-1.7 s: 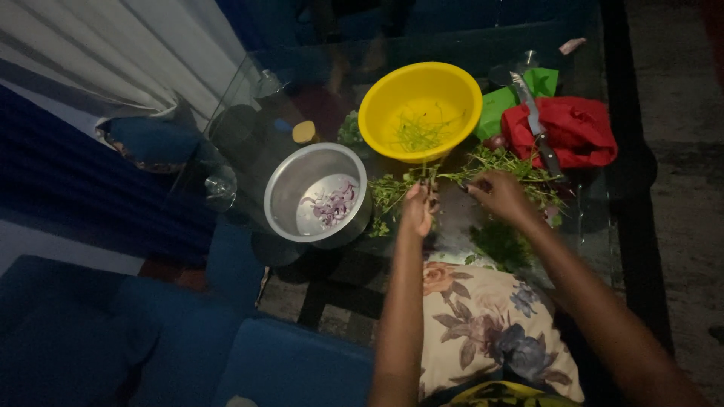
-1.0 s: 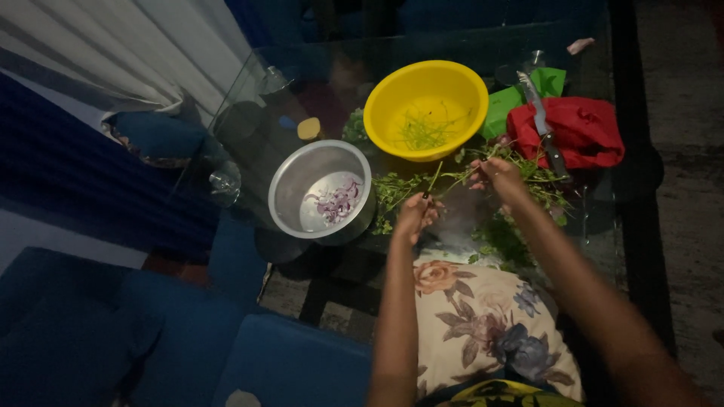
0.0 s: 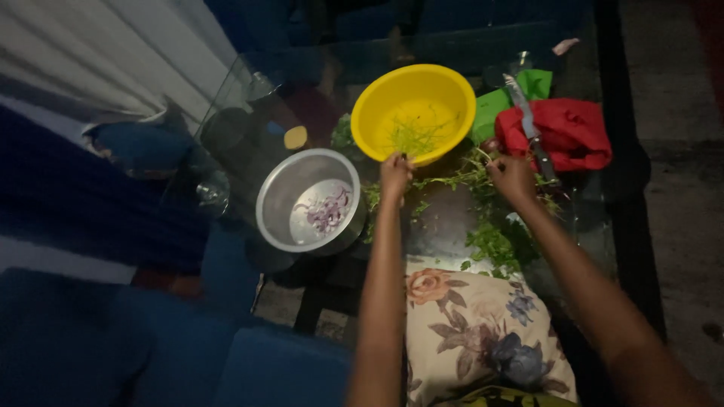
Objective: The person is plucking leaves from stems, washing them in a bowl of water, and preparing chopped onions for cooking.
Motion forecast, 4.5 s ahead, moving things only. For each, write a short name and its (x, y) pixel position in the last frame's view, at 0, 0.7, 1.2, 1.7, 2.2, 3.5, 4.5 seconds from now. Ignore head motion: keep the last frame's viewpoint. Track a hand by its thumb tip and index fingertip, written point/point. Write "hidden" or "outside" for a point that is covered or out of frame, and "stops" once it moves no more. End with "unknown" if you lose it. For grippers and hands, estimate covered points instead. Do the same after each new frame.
small bunch of leafy coriander sprigs: (396, 196) (396, 196) (399, 189) (410, 187) (415, 201) (419, 189) (412, 195)
left hand: (403, 158)/(410, 154) (379, 174)/(376, 158) (394, 217)/(385, 197) (420, 209)/(416, 197) (406, 211)/(398, 206) (412, 175)/(408, 168) (356, 164)/(355, 160)
right hand: (490, 164)/(495, 167) (411, 214)/(408, 191) (422, 205)/(420, 190) (430, 194)/(429, 180) (433, 202)/(429, 196) (424, 186)/(420, 178) (432, 175)/(430, 168)

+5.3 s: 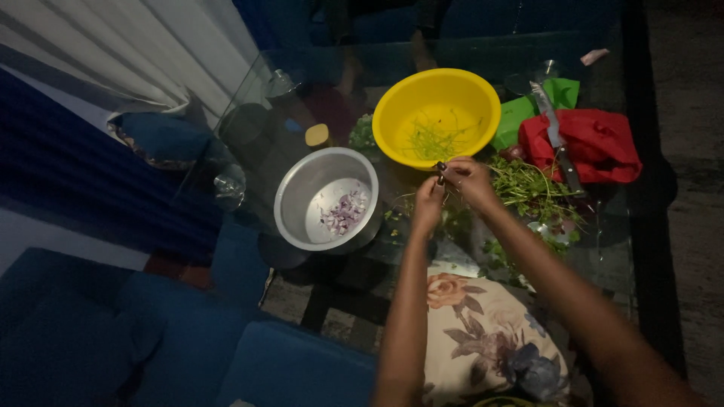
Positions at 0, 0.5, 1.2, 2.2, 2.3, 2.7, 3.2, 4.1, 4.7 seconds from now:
small bunch of leafy coriander sprigs: (448, 209) (455, 209) (435, 207) (424, 212) (421, 212) (426, 210) (435, 212) (439, 209) (449, 216)
left hand: (442, 181)/(447, 180) (421, 175)/(426, 176) (395, 173)/(398, 171) (366, 176)/(368, 184) (370, 176)/(370, 182) (377, 179)/(378, 184) (388, 179)/(390, 180) (426, 184)/(427, 181) (412, 183)/(415, 178)
right hand: (446, 170)/(445, 166) (516, 150)/(532, 155) (441, 203)/(444, 210) (440, 205)/(439, 210) (434, 210)/(431, 216) (419, 223)/(426, 231) (458, 212)/(457, 204) (451, 188)/(439, 194) (510, 252)/(510, 245)

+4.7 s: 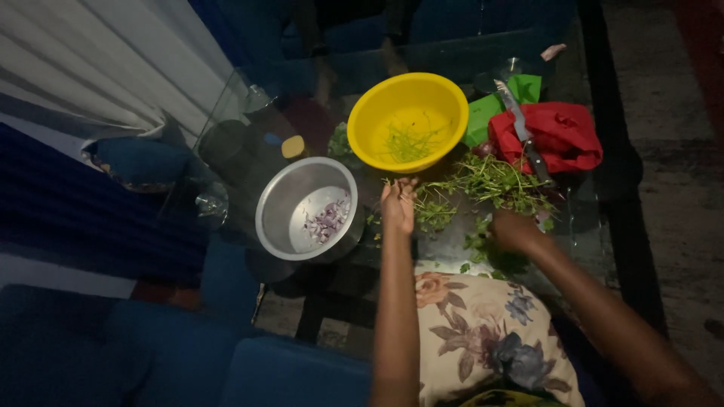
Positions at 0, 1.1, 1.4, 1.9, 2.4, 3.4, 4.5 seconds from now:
small bunch of leafy coriander sprigs: (433, 208) (433, 208) (433, 208) (430, 207) (444, 201) (474, 175) (476, 165)
left hand: (395, 180)/(397, 174) (390, 121)/(405, 115) (386, 139)/(395, 135) (383, 201)/(390, 198) (410, 205)/(398, 194) (405, 207)/(412, 209) (455, 184)/(444, 175)
right hand: (493, 240)/(493, 234) (419, 148)/(417, 149) (445, 157)/(450, 157) (443, 186)/(443, 182) (472, 203)/(475, 182) (467, 193)/(463, 185) (484, 173)/(475, 160)

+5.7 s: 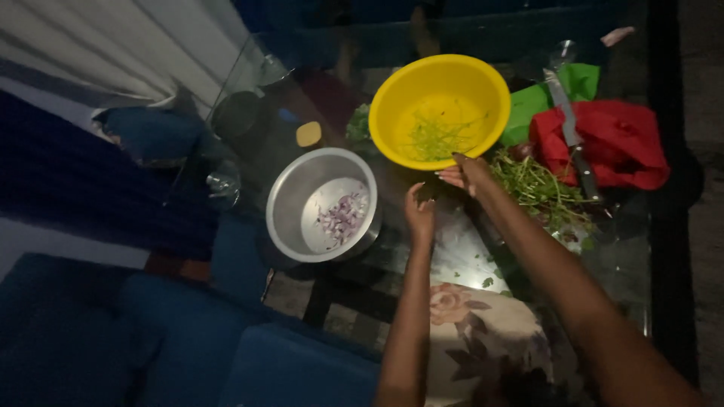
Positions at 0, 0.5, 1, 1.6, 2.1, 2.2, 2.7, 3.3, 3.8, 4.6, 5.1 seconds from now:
yellow plastic bowl: (439, 112) (446, 150) (443, 180) (455, 184) stops
bunch of stripped green stems: (439, 137) (439, 137) (439, 137) (438, 197) (432, 185) (430, 184) (438, 202) (452, 216) (446, 212) stops
left hand: (433, 200)/(423, 183) (403, 189)/(401, 184) (400, 186)/(405, 176) (397, 186)/(409, 180) (405, 190)/(413, 190) (410, 186)/(418, 189) (428, 186)/(424, 184) (417, 181)/(416, 187) (403, 184)/(406, 178) (403, 182)/(417, 178) (410, 174)/(420, 173)
right hand: (454, 153)/(447, 159) (472, 190)/(470, 193) (477, 224)/(474, 232) (430, 224)/(448, 173) (442, 191)/(443, 187) (442, 195)/(444, 194) (433, 213)/(429, 209) (459, 207)/(451, 185) (442, 168)/(438, 169) (434, 188)/(425, 179) (421, 180)/(420, 190)

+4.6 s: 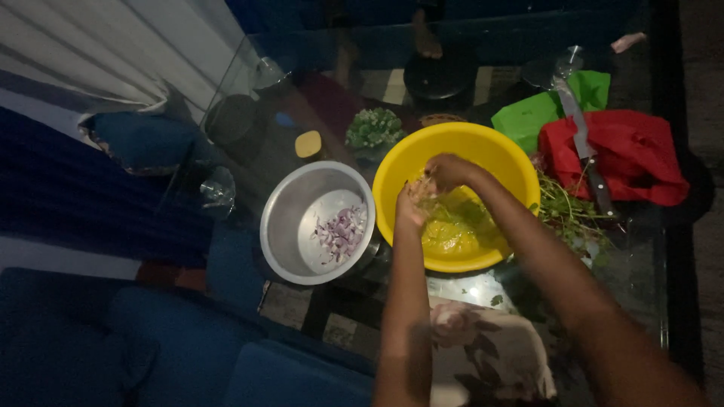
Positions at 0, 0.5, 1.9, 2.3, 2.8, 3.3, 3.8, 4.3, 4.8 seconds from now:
left hand: (406, 183)/(421, 179) (413, 175)/(423, 174) (416, 174)/(422, 174) (419, 173)/(425, 175) (415, 174)/(418, 175) (394, 173)/(396, 173) (438, 188)/(425, 174) (499, 215)/(510, 195) (448, 200)/(441, 197)
right hand: (438, 190)/(429, 180) (425, 182)/(424, 192) (429, 190)/(424, 185) (433, 186)/(431, 186) (428, 184)/(428, 187) (447, 196)/(442, 180) (512, 209)/(509, 199) (486, 171)/(488, 168) (487, 175)/(488, 162)

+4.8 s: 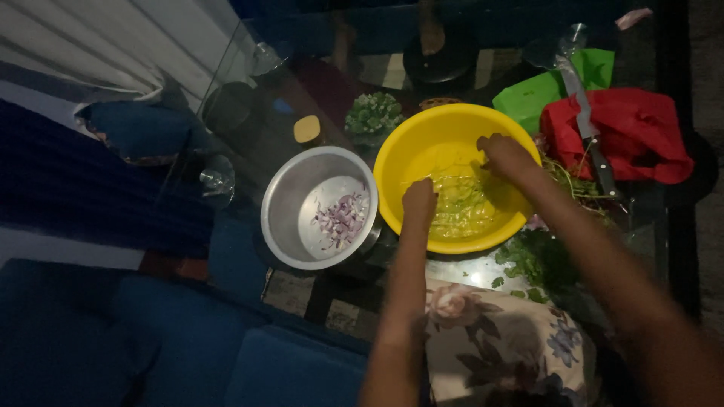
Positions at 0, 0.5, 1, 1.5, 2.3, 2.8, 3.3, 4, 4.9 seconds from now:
bunch of stripped green stems: (457, 200) (445, 206) (442, 197) (435, 197) (437, 175) (434, 183) (441, 175) (435, 184) (425, 185)
left hand: (441, 193)/(434, 190) (430, 205)/(424, 202) (410, 179)/(413, 173) (410, 189)/(413, 184) (408, 172)/(421, 170) (416, 174)/(422, 169) (408, 175)/(412, 170) (410, 173)/(415, 170) (406, 181)/(413, 179)
right hand: (478, 166)/(479, 153) (445, 207)/(448, 201) (457, 190)/(465, 186) (429, 209)/(440, 192) (442, 175)/(431, 167) (444, 177)/(428, 175) (450, 168)/(444, 169) (453, 160)/(450, 154) (412, 140)/(409, 143)

